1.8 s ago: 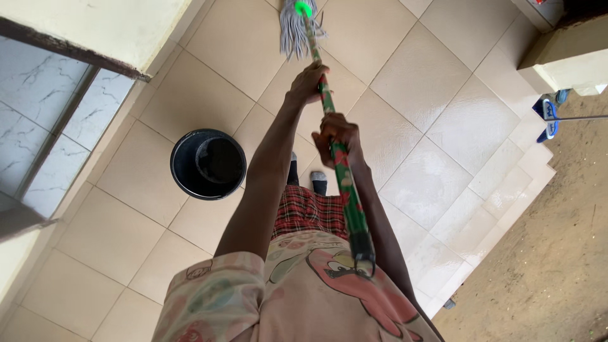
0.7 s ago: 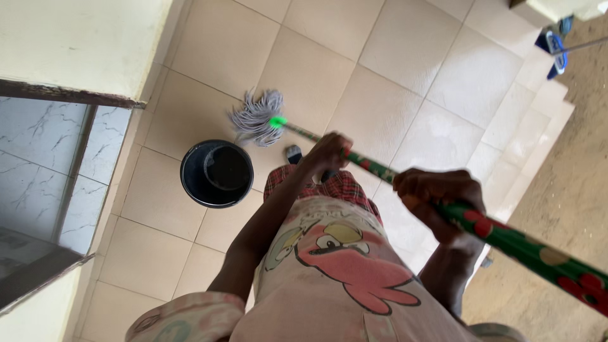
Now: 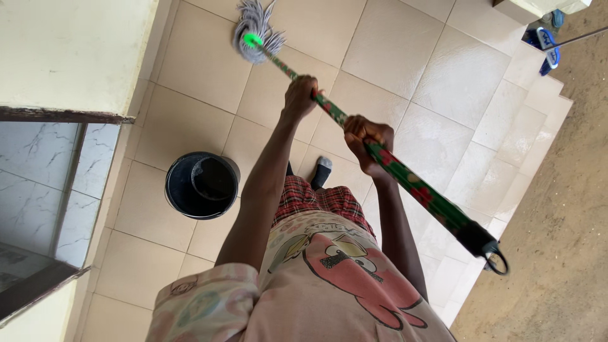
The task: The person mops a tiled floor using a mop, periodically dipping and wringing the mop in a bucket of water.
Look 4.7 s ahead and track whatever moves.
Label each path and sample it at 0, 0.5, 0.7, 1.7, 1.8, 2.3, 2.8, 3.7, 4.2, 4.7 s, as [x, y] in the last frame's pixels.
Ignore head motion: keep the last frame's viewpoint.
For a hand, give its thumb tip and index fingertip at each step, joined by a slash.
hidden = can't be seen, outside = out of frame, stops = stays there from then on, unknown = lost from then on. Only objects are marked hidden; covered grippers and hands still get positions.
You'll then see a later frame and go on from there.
string mop with green floral handle: [323, 102] [337, 110] [385, 122] [387, 177] [384, 159] [344, 158] [358, 195] [362, 231] [403, 182] [448, 276]
left hand: [323, 94]/[313, 94] [339, 96]/[336, 88] [379, 119]/[372, 114] [368, 179]/[370, 176] [372, 160]/[375, 155] [343, 148]/[332, 152] [361, 185]/[354, 185] [349, 222]/[344, 213] [393, 165]/[398, 157] [419, 254]/[422, 252]
right hand: [346, 133]/[364, 146] [344, 165]/[359, 173] [409, 169]/[417, 178] [448, 241]/[464, 261] [431, 223]/[442, 232] [376, 213]/[396, 228] [368, 274]/[382, 285] [387, 316]/[397, 334] [403, 235]/[410, 249] outside

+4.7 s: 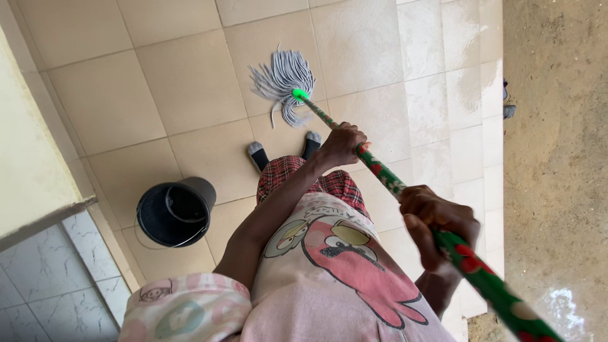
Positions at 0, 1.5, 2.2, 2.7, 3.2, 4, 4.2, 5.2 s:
string mop with green floral handle: [367, 158] [405, 56] [502, 70] [496, 2] [543, 122] [529, 137] [541, 167] [488, 221]
left hand: [362, 153]/[363, 149] [389, 55]/[387, 51] [462, 86]/[449, 87] [452, 18]/[451, 13] [483, 136]/[478, 134] [475, 125]/[474, 123] [483, 155]/[481, 152] [452, 199]/[439, 195]
right hand: [406, 209]/[420, 228] [425, 90]/[437, 101] outside [569, 7]/[570, 23] outside outside outside [578, 300]/[599, 313]

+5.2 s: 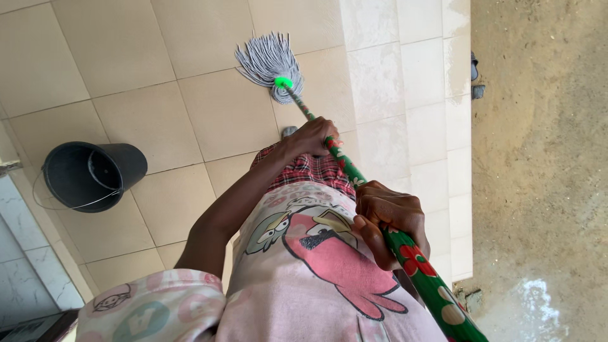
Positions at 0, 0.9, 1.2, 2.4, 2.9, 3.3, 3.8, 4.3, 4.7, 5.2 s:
string mop with green floral handle: [338, 154] [428, 240] [425, 224] [389, 186] [368, 245] [340, 195] [304, 242] [283, 195] [270, 222] [293, 232]
left hand: [339, 147]/[327, 143] [399, 212]/[395, 209] [405, 195]/[397, 193] [377, 157]/[366, 155] [365, 211]/[349, 212] [345, 161]/[335, 164] [316, 204]/[306, 209] [298, 156]/[291, 161] [284, 188]/[277, 191] [306, 196]/[301, 197]
right hand: [360, 216]/[378, 229] [492, 331]/outside [483, 318]/[497, 329] [421, 269]/[436, 272] outside [350, 285]/[367, 293] outside [277, 285]/[293, 293] [282, 317]/[303, 325] [302, 332]/outside

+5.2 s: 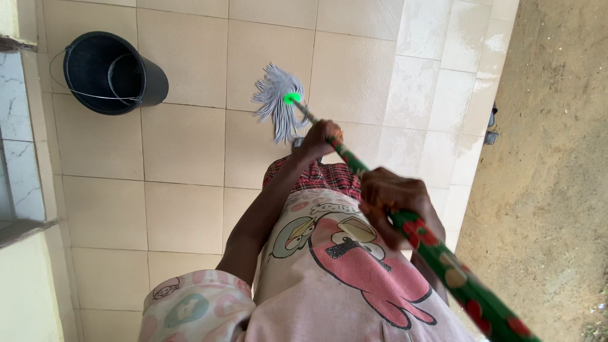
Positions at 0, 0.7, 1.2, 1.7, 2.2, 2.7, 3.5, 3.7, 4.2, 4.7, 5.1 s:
string mop with green floral handle: [341, 149] [329, 135] [306, 101] [257, 123] [243, 78] [216, 117] [233, 58] [223, 45] [231, 83] [193, 44] [141, 60]
left hand: [342, 143]/[338, 142] [325, 124]/[317, 127] [312, 85]/[302, 92] [278, 112]/[264, 116] [269, 66]/[259, 68] [249, 113]/[236, 119] [255, 53]/[244, 59] [248, 43]/[237, 50] [255, 86]/[248, 95] [233, 47]/[224, 51] [182, 60]/[173, 65]
right hand: [366, 203]/[387, 215] [367, 179]/[394, 180] [340, 179]/[342, 157] [256, 182]/[281, 167] [209, 147]/[228, 132] [195, 182]/[215, 160] [202, 56]/[222, 70] [187, 46]/[211, 56] [211, 53]/[231, 66] [144, 47]/[157, 52] [94, 72]/[110, 79]

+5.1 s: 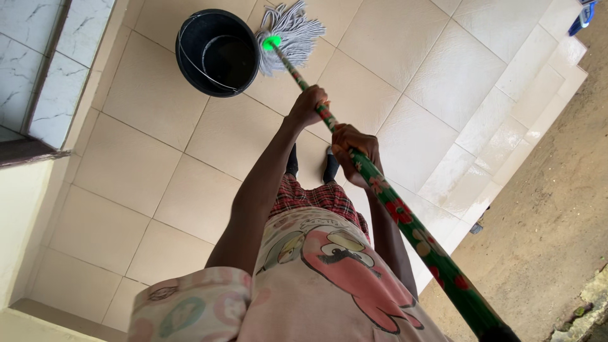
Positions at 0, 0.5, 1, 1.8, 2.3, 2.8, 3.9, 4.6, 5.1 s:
string mop with green floral handle: [326, 114] [324, 165] [354, 110] [405, 108] [371, 56] [302, 55] outside [211, 17] outside
left hand: [329, 105]/[320, 107] [329, 153]/[317, 154] [364, 114]/[355, 110] [390, 119]/[393, 114] [362, 71]/[356, 62] [306, 67]/[293, 63] outside [223, 19]/[216, 14] [194, 10]/[188, 2]
right hand: [336, 146]/[345, 156] [329, 201]/[346, 208] [339, 137]/[347, 144] [414, 116]/[417, 127] [388, 67]/[394, 80] [306, 70]/[319, 79] [269, 34]/[268, 30] unknown

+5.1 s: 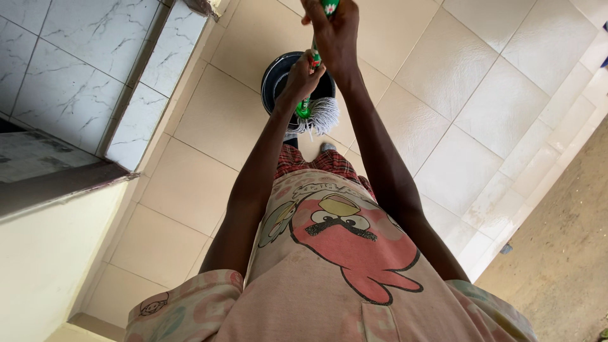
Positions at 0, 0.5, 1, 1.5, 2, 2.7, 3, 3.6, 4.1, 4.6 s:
string mop with green floral handle: [315, 57] [307, 28] [308, 38] [320, 52] [321, 62] outside [317, 20] outside [304, 23] [312, 18]
left hand: [325, 65]/[318, 57] [318, 37]/[311, 30] [312, 51]/[309, 44] [325, 74]/[312, 46] [318, 93]/[310, 69] outside/[318, 2] [295, 46]/outside [336, 20]/[329, 20] [321, 22]/[313, 42] [333, 25]/[324, 51]
right hand: outside/[307, 8] outside outside/[303, 12] [308, 27]/[310, 44] [297, 49]/[303, 64] [292, 60]/[294, 49] [291, 14]/[301, 31] outside outside [331, 42]/[298, 43]

